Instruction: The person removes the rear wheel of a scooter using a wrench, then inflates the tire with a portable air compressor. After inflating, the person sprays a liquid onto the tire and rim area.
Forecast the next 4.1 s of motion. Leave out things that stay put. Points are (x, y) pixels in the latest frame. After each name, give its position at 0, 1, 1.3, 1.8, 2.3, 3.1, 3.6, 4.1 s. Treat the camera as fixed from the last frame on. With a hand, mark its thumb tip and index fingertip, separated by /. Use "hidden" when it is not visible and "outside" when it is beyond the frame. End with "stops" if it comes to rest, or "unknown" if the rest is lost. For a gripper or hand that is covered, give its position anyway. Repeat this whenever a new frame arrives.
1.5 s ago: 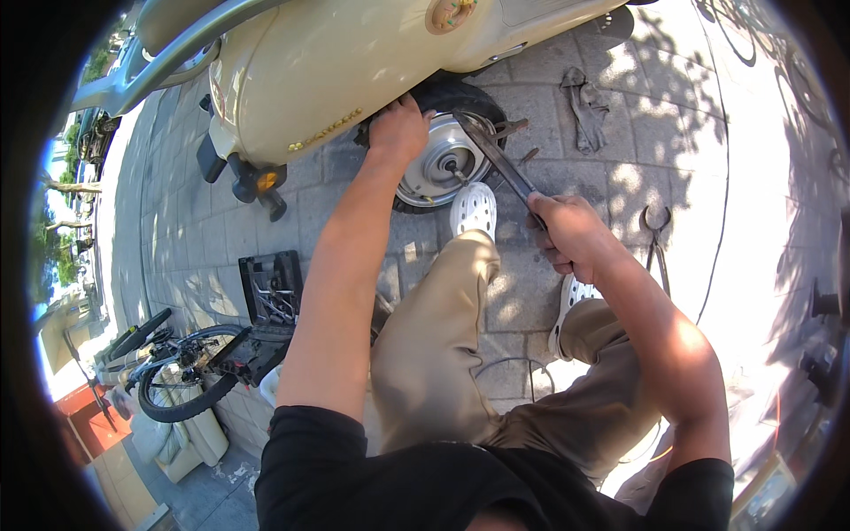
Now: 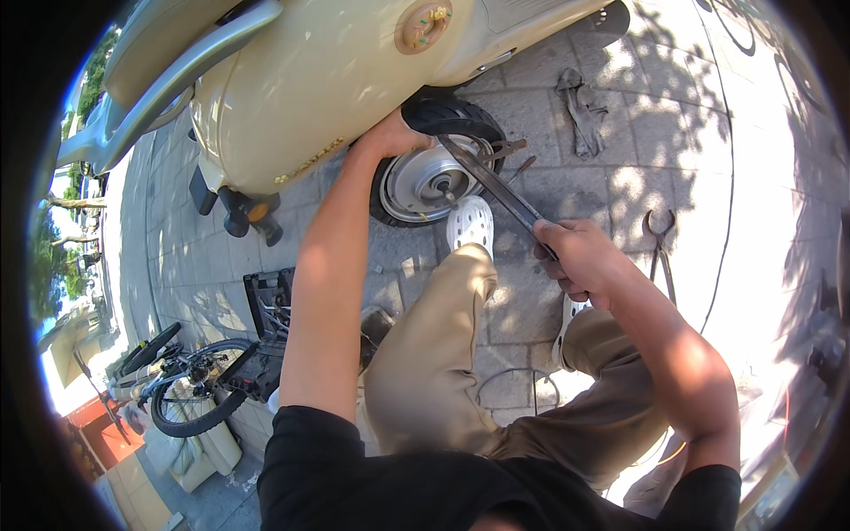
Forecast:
long flat metal tire iron: (502, 192) (499, 200) (500, 200) (495, 198) (496, 200) (488, 197) (480, 193) (475, 190)
right hand: (537, 223)/(543, 254) (528, 230)/(530, 263) (528, 229)/(530, 263) (527, 230)/(528, 264) (524, 231)/(525, 265) (507, 226)/(512, 262) (493, 217)/(496, 253) (486, 214)/(488, 251)

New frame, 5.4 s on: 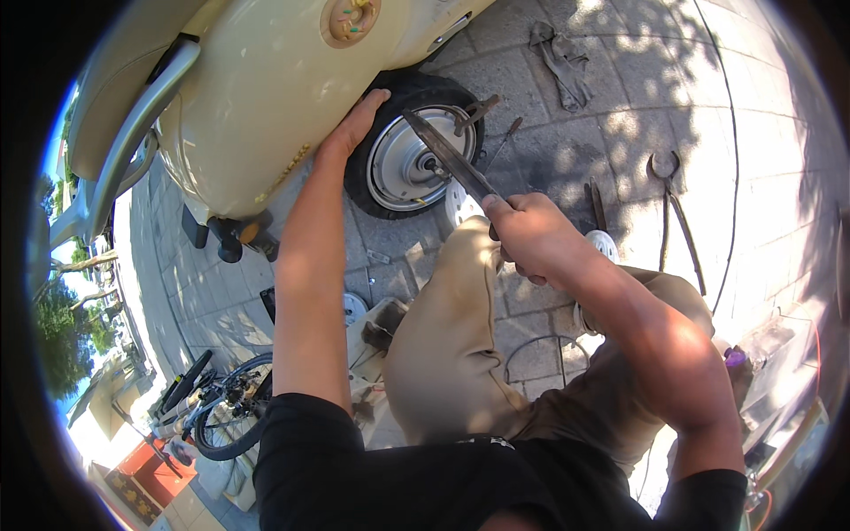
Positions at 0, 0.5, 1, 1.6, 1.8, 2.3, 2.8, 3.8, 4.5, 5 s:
long flat metal tire iron: (464, 173) (481, 185) (495, 193) (499, 195) (492, 205) (611, 182) (560, 182) (560, 213) stops
rusty metal tire clamp pliers: (475, 113) (475, 113) (475, 113) (475, 113) (475, 113) (475, 113) (475, 113) (537, 126) (593, 338) (423, 392)
left hand: (389, 93)/(370, 80) (404, 82)/(372, 88) (401, 85)/(365, 97) (409, 79)/(370, 107) (382, 90)/(352, 116) (430, 117)/(372, 101) (433, 135)/(376, 114) (416, 135)/(376, 105) (387, 358)/(383, 342) (411, 383)/(420, 377)
right hand: (491, 195)/(503, 237) (501, 214)/(505, 252) (495, 221)/(498, 261) (477, 214)/(489, 250) (467, 238)/(470, 269) (627, 203)/(630, 210) (522, 172)/(534, 179) (533, 110)/(546, 117) (619, 297)/(607, 263) (361, 444)/(378, 414)

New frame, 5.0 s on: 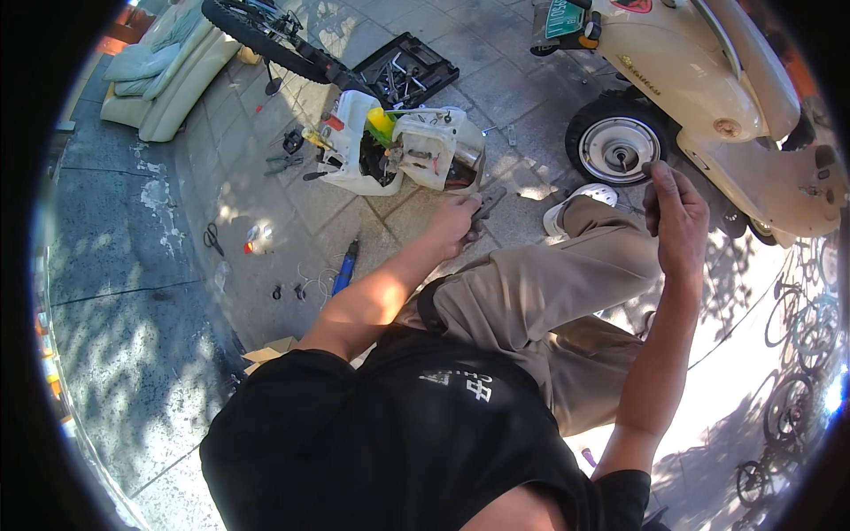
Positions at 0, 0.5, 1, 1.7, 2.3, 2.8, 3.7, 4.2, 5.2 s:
scooter wheel with black tire and silver hub: (618, 145) (618, 145) (618, 145) (618, 145) (618, 145) (619, 144) (629, 171) (620, 167) (600, 152)
long flat metal tire iron: (631, 261) (631, 261) (631, 261) (631, 261) (631, 261) (635, 259) (653, 261) (796, 305) (742, 251)
rusty metal tire clamp pliers: (483, 210) (475, 181) (492, 174) hidden hidden hidden hidden hidden hidden
left hand: (477, 196)/(484, 203) (467, 184)/(473, 181) (487, 180)/(490, 187) (603, 42)/(599, 45) (633, 128)/(623, 105) (602, 118)/(606, 89) (627, 175)/(634, 137) (593, 150)/(618, 122) (564, 129)/(583, 99)
right hand: (658, 164)/(642, 171) (721, 291)/(713, 287) (701, 274)/(688, 286) (675, 278)/(675, 281) (585, 268)/(582, 279) (578, 254)/(577, 277) (613, 273)/(610, 273) (770, 296)/(752, 311) (697, 255)/(697, 270)

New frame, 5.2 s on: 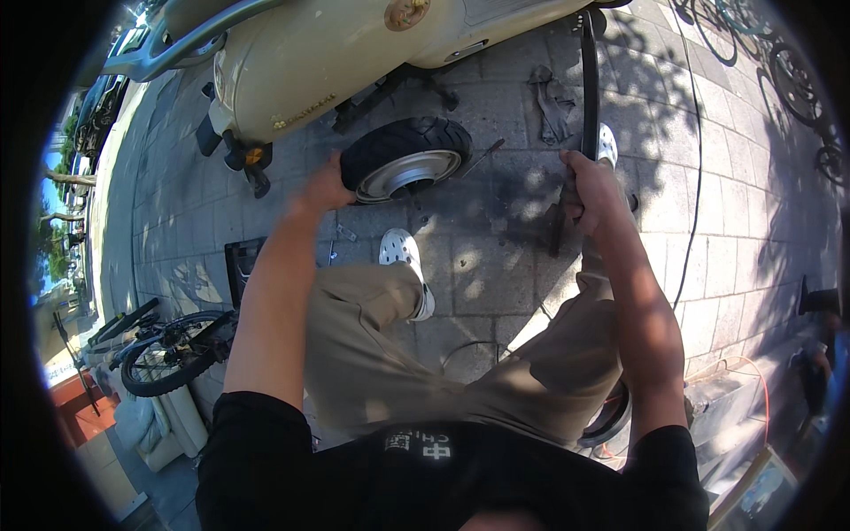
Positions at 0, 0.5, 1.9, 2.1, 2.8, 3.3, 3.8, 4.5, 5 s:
scooter wheel with black tire and silver hub: (405, 161) (447, 134) (409, 159) (416, 153) (414, 156) (432, 142) (439, 137) stops
long flat metal tire iron: (590, 113) (594, 143) (741, 127) (514, 176) (582, 142) (552, 161) (532, 160) (544, 139) (538, 143)
left hand: (353, 197)/(338, 151) (413, 177)/(384, 137) (376, 181)/(371, 137) (388, 161)/(388, 140) (371, 114)/(380, 115) (377, 156)/(368, 120) (396, 147)/(380, 105) (402, 167)/(389, 119) (410, 158)/(394, 113)
right hand: (565, 152)/(581, 170) (563, 165)/(572, 179) (656, 102)/(659, 134) (515, 192)/(516, 205) (554, 186)/(564, 201) (539, 203)/(545, 221) (521, 195)/(528, 218) (526, 189)/(524, 201) (537, 179)/(539, 199)

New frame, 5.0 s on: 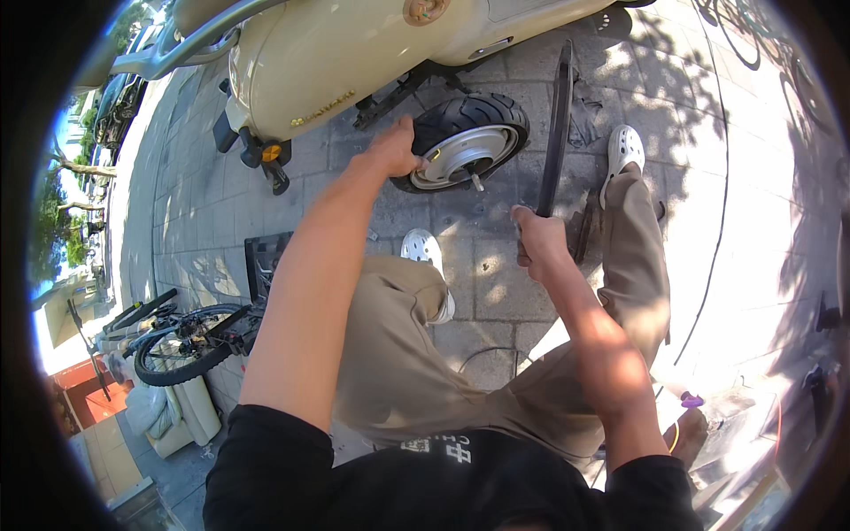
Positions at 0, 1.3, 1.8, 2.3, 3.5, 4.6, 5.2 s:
scooter wheel with black tire and silver hub: (461, 143) (454, 141) (458, 139) (458, 132) (445, 133) stops
long flat metal tire iron: (555, 149) (559, 138) (579, 177) (581, 136) (527, 102) (539, 125) (529, 138)
left hand: (426, 164)/(409, 119) (437, 146)/(408, 110) (459, 122)/(424, 96) (454, 105)/(424, 93) (437, 108)/(406, 102) (429, 108)/(395, 103) (436, 104)/(403, 102)
right hand: (554, 186)/(556, 206) (546, 185)/(551, 212) (600, 223)/(607, 232) (620, 166)/(622, 168) (552, 134)/(551, 130) (574, 151)/(570, 150) (572, 85)/(571, 85)

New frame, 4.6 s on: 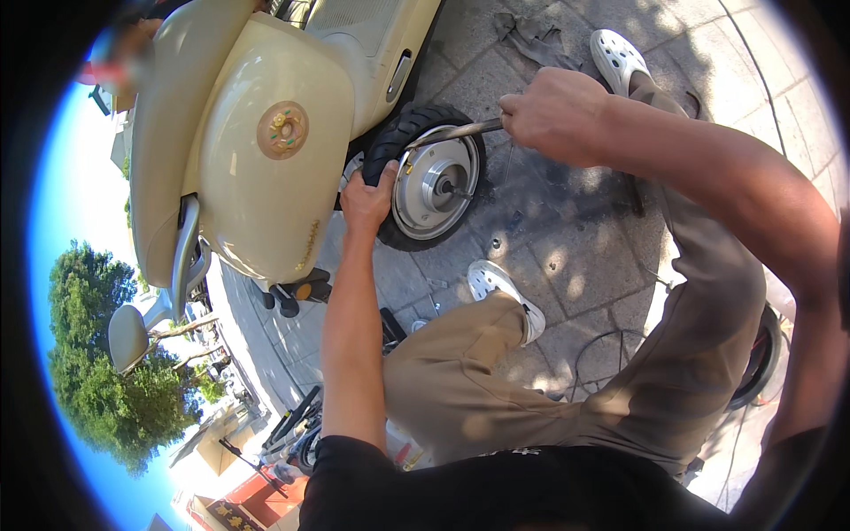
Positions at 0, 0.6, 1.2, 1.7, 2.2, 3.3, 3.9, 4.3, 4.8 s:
scooter wheel with black tire and silver hub: (425, 179) (428, 176) (430, 171) (435, 168) (438, 168) (439, 160) (448, 150) (445, 155) (439, 160)
long flat metal tire iron: (478, 127) (483, 145) (488, 161) (500, 164) (482, 155) (503, 187) (514, 174) (562, 182) (629, 46)
left hand: (394, 165)/(370, 175) (398, 157)/(375, 169) (416, 172)/(372, 148) (423, 171)/(370, 145) (425, 164)/(370, 151) (427, 164)/(378, 136) (442, 149)/(398, 121) (435, 147)/(389, 116) (421, 159)/(381, 125)
right hand: (536, 126)/(532, 126) (461, 67)/(462, 65) (542, 194)/(549, 185) (545, 196)/(572, 204) (532, 189)/(529, 186) (537, 237)/(548, 225) (552, 238)/(565, 232) (637, 223)/(649, 215) (631, 73)/(634, 97)

